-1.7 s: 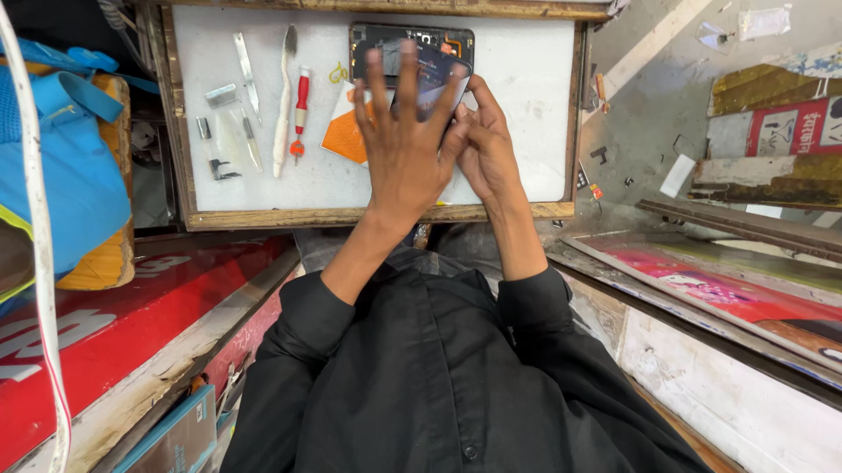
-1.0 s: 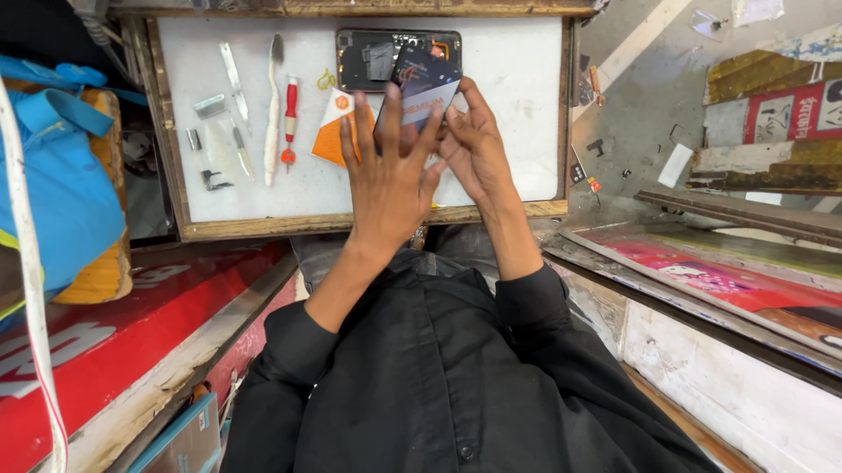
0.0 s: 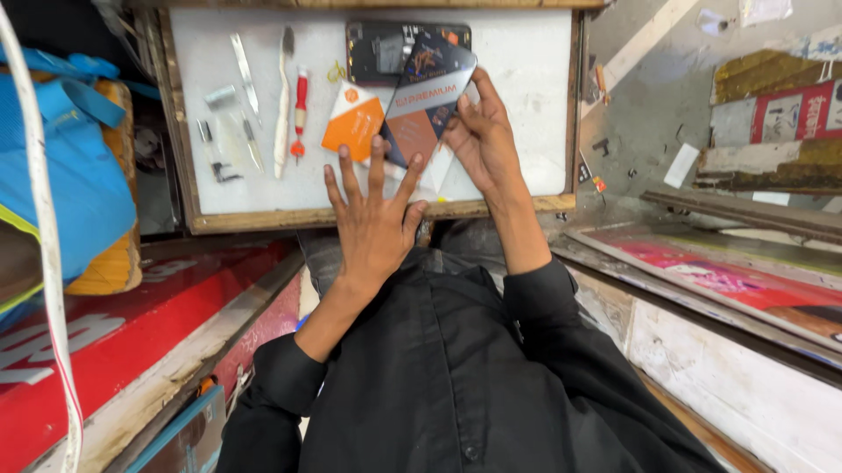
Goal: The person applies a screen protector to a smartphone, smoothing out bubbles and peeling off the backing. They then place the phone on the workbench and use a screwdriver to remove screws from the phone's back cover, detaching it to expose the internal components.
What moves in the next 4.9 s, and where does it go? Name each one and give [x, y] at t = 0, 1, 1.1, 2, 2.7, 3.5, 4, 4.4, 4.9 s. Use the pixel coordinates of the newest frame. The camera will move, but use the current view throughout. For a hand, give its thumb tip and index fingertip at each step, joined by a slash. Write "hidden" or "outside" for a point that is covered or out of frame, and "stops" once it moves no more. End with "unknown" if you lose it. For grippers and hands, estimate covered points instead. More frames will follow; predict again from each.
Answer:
left hand: [422, 200]/[421, 156] [458, 143]/[454, 86] [439, 139]/[420, 89] [431, 203]/[426, 157] [464, 109]/[454, 57] [408, 186]/[409, 152] [385, 167]/[388, 144] [389, 176]/[391, 156] [384, 176]/[388, 158]

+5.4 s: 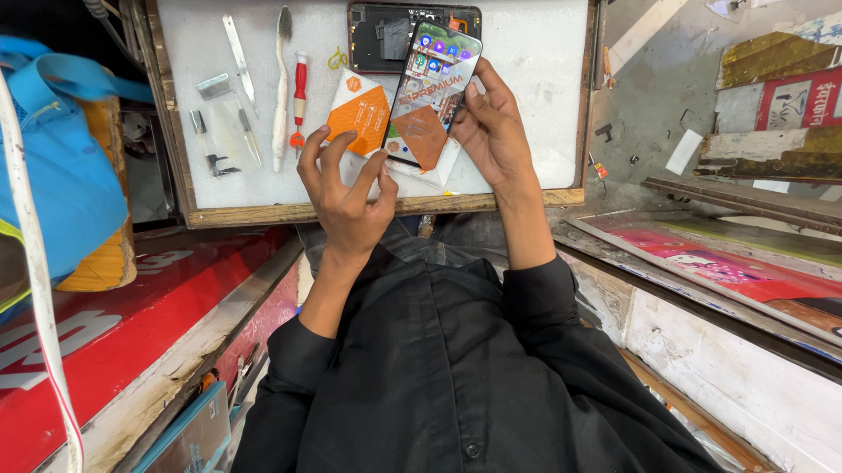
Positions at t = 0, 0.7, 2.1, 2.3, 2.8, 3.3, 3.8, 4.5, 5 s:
left hand: [383, 171]/[384, 155] [389, 171]/[394, 149] [378, 149]/[380, 133] [387, 142]/[386, 124] [385, 148]/[387, 132] [386, 149]/[388, 133] [388, 150]/[389, 134] [388, 149]/[389, 133] [402, 159]/[400, 136]

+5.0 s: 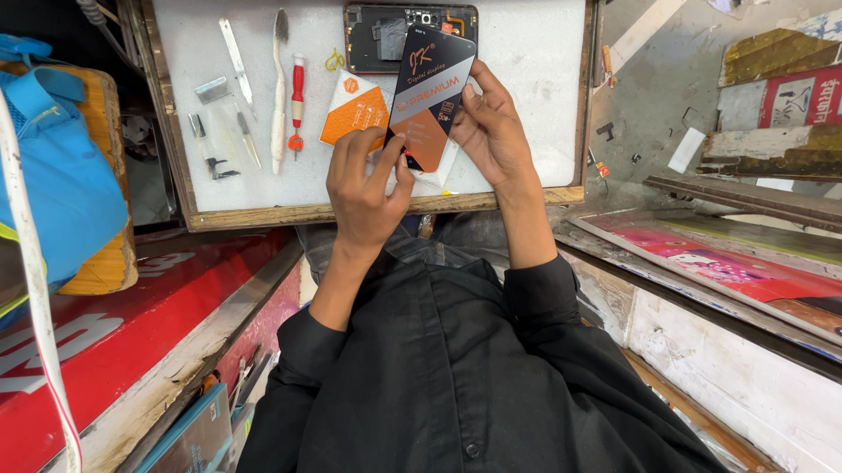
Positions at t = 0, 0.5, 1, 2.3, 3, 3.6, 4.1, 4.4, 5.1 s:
left hand: [400, 160]/[398, 137] [393, 158]/[391, 135] [394, 156]/[386, 132] [411, 157]/[406, 115] [429, 168]/[435, 128] [412, 164]/[407, 128] [422, 166]/[420, 132] [432, 172]/[436, 135] [405, 167]/[402, 137]

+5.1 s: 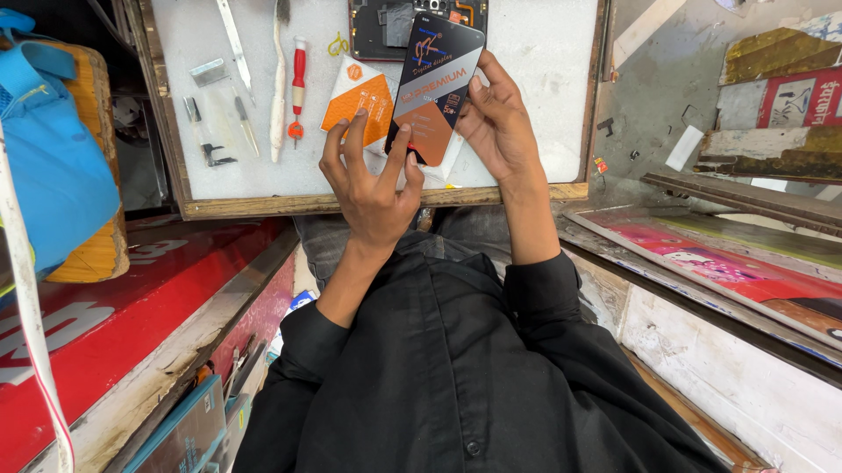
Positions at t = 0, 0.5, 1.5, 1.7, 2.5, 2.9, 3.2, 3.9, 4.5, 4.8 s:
left hand: [408, 160]/[406, 129] [432, 167]/[434, 136] [425, 169]/[427, 144] [429, 172]/[432, 147] [428, 176]/[429, 158] [417, 179]/[415, 167] [412, 178]/[411, 166] [401, 170]/[399, 158] [399, 172]/[402, 158] [410, 181]/[415, 162]

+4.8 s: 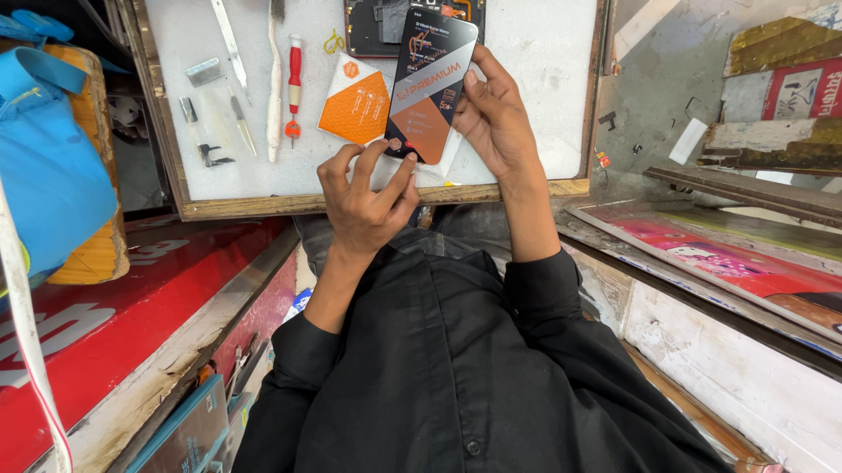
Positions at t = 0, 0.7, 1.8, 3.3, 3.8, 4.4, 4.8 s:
left hand: [407, 178]/[411, 159] [405, 177]/[407, 159] [395, 171]/[394, 158] [391, 169]/[391, 143] stops

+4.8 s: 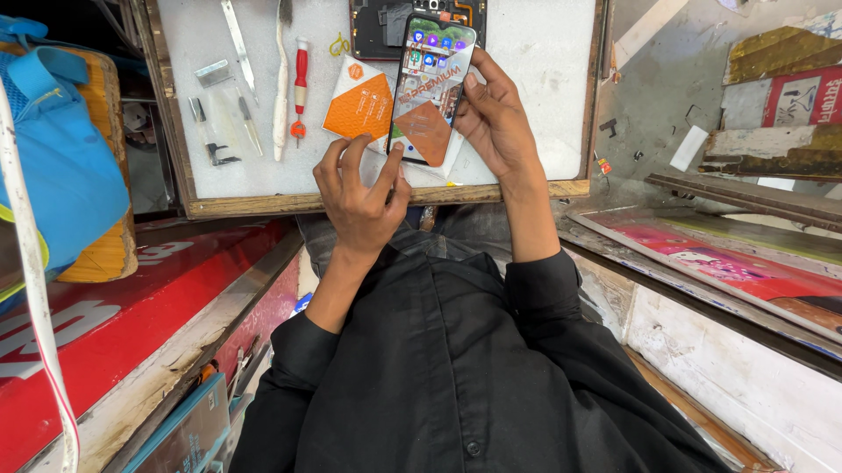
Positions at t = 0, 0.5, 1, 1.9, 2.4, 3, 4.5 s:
left hand: [397, 172]/[398, 148] [400, 169]/[401, 142] [398, 156]/[405, 114] [396, 167]/[397, 148] [397, 167]/[396, 151] [402, 161]/[403, 125] [444, 83]/[446, 28]

